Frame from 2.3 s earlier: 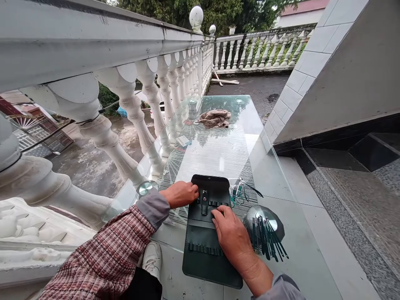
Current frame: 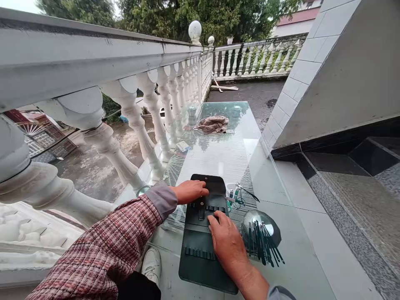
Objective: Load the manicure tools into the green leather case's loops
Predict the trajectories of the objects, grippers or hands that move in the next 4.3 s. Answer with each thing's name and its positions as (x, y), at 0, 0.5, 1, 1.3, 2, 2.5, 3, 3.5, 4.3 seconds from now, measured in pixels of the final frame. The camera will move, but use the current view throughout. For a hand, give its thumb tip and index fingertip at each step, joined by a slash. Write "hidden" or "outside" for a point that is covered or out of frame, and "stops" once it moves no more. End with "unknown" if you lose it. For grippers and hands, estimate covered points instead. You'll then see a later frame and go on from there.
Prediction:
dark green nail clipper: (196, 203) (198, 200) (240, 210) (251, 206) hidden hidden hidden hidden hidden
slim dark green manicure tool: hidden hidden hidden hidden hidden hidden (262, 229) (264, 233) (198, 242)
left hand: (201, 195)/(202, 197) (197, 190)/(195, 193) (227, 201)/(225, 202) (243, 195)/(240, 197) (234, 229)/(248, 223) outside (215, 253)/(220, 249) (215, 246)/(217, 244) (182, 232)/(189, 234)
right hand: (215, 224)/(209, 217) (215, 224)/(209, 217) (217, 225)/(209, 217) (214, 224)/(206, 218) (242, 223)/(231, 219) (257, 224)/(258, 220) (262, 223)/(260, 220) (263, 218)/(265, 217) (199, 224)/(202, 222)

